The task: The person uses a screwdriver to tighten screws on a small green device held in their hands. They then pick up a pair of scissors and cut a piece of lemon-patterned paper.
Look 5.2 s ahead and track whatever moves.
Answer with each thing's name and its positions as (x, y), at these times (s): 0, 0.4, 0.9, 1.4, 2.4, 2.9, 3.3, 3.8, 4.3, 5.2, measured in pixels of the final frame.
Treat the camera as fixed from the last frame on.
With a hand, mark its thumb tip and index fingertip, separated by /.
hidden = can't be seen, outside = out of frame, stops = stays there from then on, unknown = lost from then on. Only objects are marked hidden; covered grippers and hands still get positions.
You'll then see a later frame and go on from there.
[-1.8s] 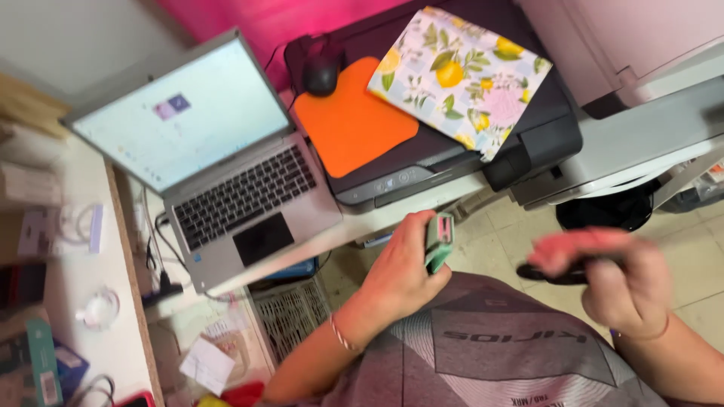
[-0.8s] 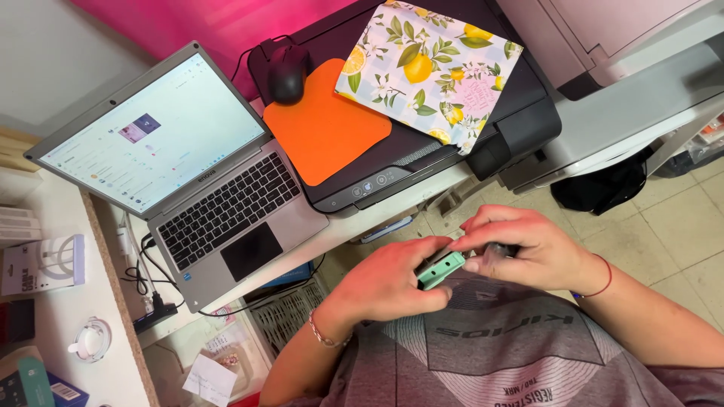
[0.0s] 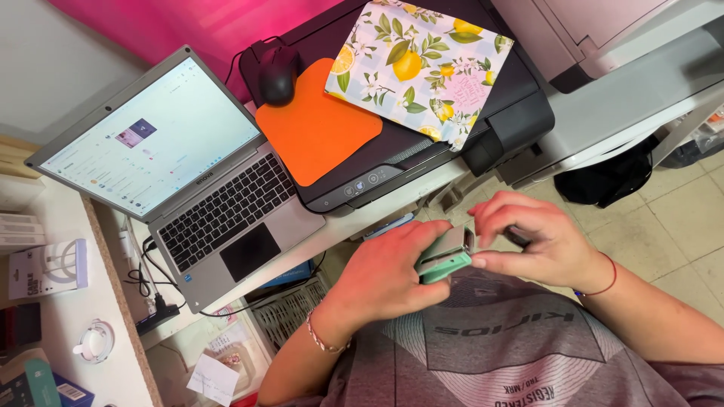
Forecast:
mint green stapler: (445, 254) (444, 258) (447, 249) (440, 249) (446, 262) (449, 266) (437, 264) (436, 242) (452, 252) (447, 247)
black-handled scissors: (515, 235) (510, 245) (504, 231) (527, 231) (526, 275) (538, 276) (520, 255) (502, 262) (511, 256) (552, 239)
left hand: (448, 287)/(451, 226) (445, 288)/(441, 231) (444, 275)/(441, 220) (440, 262)/(435, 216) (434, 243)/(445, 226) (444, 253)/(453, 230) (451, 249)/(435, 225) (445, 231)/(436, 211) (424, 270)/(462, 228) (458, 262)/(469, 217)
right hand: (472, 260)/(480, 248) (478, 266)/(473, 252) (467, 249)/(471, 248) (484, 236)/(481, 252) (474, 268)/(473, 263) (472, 279)/(476, 273) (516, 273)/(495, 252) (520, 284)/(500, 237) (596, 237)/(518, 242) (562, 255)/(531, 230)

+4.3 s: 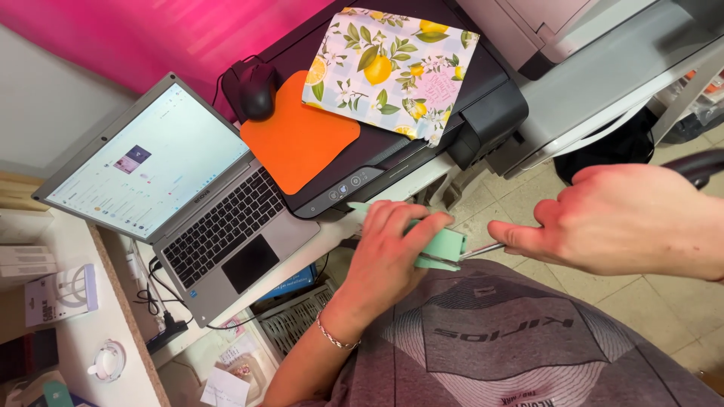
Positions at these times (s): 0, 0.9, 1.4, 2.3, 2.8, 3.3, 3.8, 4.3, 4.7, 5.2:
mint green stapler: (439, 246) (429, 241) (441, 241) (440, 239) (424, 238) (430, 238) (436, 234) (419, 242) (428, 239) (425, 232)
black-handled scissors: (500, 245) (531, 224) (520, 275) (493, 240) (526, 236) (495, 260) (482, 235) (535, 244) (489, 257) (476, 253)
left hand: (415, 266)/(444, 221) (442, 255)/(446, 209) (452, 267)/(454, 212) (445, 267)/(451, 215) (433, 266)/(435, 215) (436, 245)/(432, 212) (428, 254)/(423, 206) (430, 255)/(425, 217) (431, 241)/(421, 212) (418, 255)/(408, 204)
right hand: (581, 219)/(505, 231) (542, 239)/(510, 217) (484, 266)/(469, 253) (476, 255)/(466, 239) (496, 278)/(493, 253) (464, 253)/(456, 233) (475, 250)/(468, 228) (504, 260)/(529, 259) (461, 253)/(460, 236) (461, 258)/(457, 238)

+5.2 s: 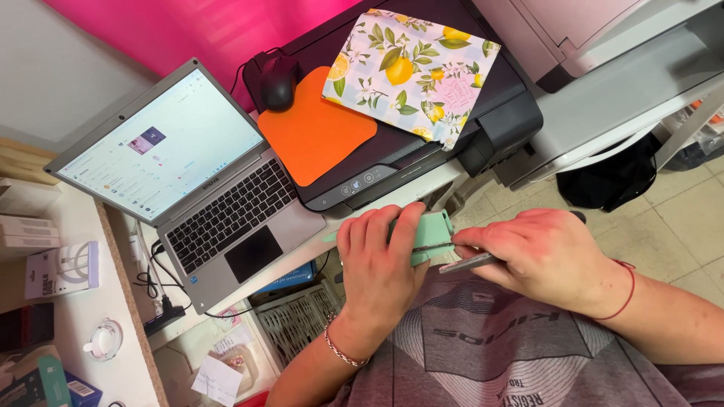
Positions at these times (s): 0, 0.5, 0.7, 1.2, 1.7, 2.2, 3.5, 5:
mint green stapler: (430, 236) (433, 241) (435, 241) (425, 279) (415, 301) (422, 316) (427, 276) (400, 234)
black-handled scissors: (480, 260) (488, 268) (518, 216) (533, 247) (529, 247) (529, 253) (475, 301) (601, 276)
left hand: (421, 259)/(416, 208) (431, 259)/(425, 214) (447, 263)/(443, 204) (429, 310)/(453, 270) (424, 327)/(426, 278) (425, 333)/(428, 289) (444, 265)/(408, 228) (404, 248)/(392, 213)
right hand: (465, 264)/(462, 244) (465, 252)/(462, 234) (483, 218)/(477, 201) (508, 236)/(499, 231) (503, 242)/(498, 239) (504, 249)/(496, 244) (484, 310)/(461, 287) (608, 310)/(617, 268)

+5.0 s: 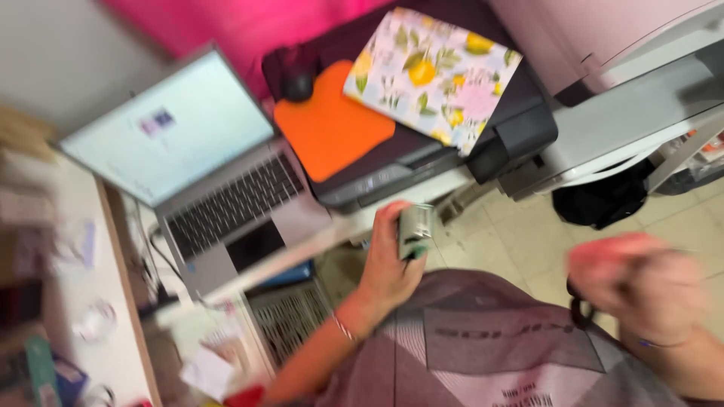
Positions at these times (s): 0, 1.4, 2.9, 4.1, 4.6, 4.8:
mint green stapler: (415, 231) (422, 226) (496, 266) (498, 277) (504, 291) (498, 279)
black-handled scissors: (611, 285) (650, 276) (563, 270) (567, 278) (565, 301) (561, 271)
left hand: (417, 246)/(409, 209) (429, 246)/(426, 210) (467, 282)/(478, 230) (474, 288)/(480, 241) (485, 296)/(494, 257) (503, 295)/(492, 243)
right hand: (616, 319)/(628, 279) (686, 261)/(664, 266) (530, 286)/(636, 274) (531, 309)/(651, 278) (541, 337)/(620, 275) (526, 324)/(638, 264)

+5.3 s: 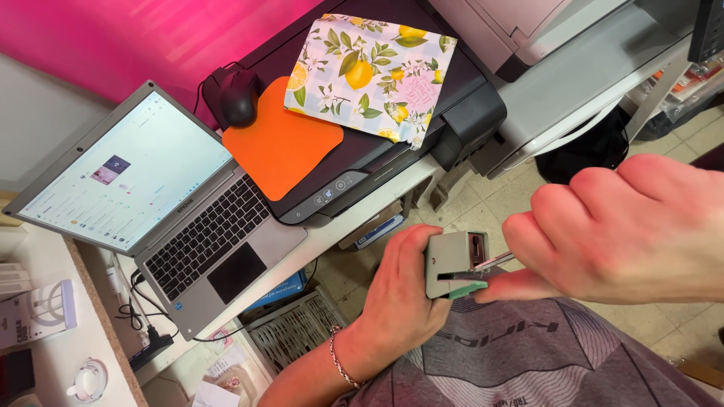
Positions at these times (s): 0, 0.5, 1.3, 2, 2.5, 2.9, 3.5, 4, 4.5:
mint green stapler: (455, 263) (467, 281) (470, 279) (471, 270) (483, 285) (474, 277) stops
black-handled scissors: (501, 259) (513, 278) (522, 275) (513, 258) (525, 283) (525, 271) (520, 268) (514, 265) (523, 268)
left hand: (446, 280)/(439, 235) (471, 299)/(460, 249) (466, 281)/(454, 235) (480, 291)/(457, 243) (492, 306)/(473, 255) (489, 294)/(462, 245) (481, 292)/(457, 243) (462, 296)/(455, 248) (472, 288)/(451, 239)
right hand: (471, 301)/(582, 246) (487, 331)/(573, 257) (505, 309)/(602, 258) (492, 290)/(584, 229) (519, 302)/(590, 241) (508, 297)/(609, 245) (503, 292)/(597, 237) (501, 278)/(577, 225) (510, 291)/(599, 238)

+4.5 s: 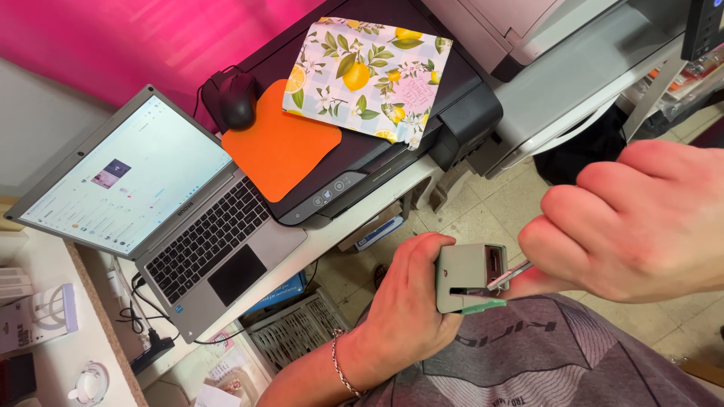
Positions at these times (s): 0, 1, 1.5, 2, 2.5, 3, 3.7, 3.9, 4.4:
mint green stapler: (469, 278) (475, 271) (462, 265) (461, 266) (472, 276) (462, 271) (322, 286) (310, 285) (275, 267)
black-handled scissors: (517, 271) (516, 269) (514, 263) (510, 262) (514, 270) (572, 297) (365, 164) (336, 150) (307, 164)
left hand: (469, 291)/(448, 242) (453, 294)/(450, 241) (455, 268)/(432, 227) (447, 272)/(432, 229) (453, 293)/(447, 243) (460, 290)/(451, 241) (345, 288)/(343, 258) (329, 286)/(321, 247) (290, 286)/(302, 234)
right hand: (504, 294)/(591, 241) (508, 282)/(566, 229) (504, 280)/(585, 233) (501, 283)/(593, 239) (500, 295)/(580, 236) (531, 322)/(619, 246) (313, 183)/(308, 165) (266, 168)/(271, 158) (300, 198)/(285, 189)

